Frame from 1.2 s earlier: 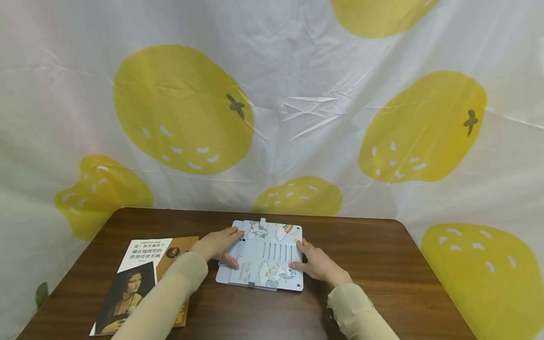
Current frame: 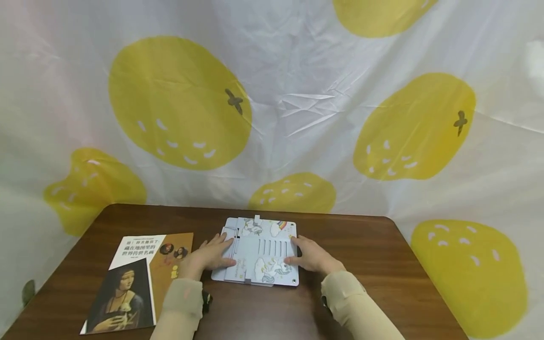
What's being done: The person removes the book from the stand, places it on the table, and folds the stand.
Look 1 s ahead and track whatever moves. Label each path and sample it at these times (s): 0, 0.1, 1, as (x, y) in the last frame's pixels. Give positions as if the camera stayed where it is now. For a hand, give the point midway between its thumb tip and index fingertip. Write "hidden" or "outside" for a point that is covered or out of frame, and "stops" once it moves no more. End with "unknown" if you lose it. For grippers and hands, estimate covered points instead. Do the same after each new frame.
right hand: (290, 244) (289, 245) (258, 218)

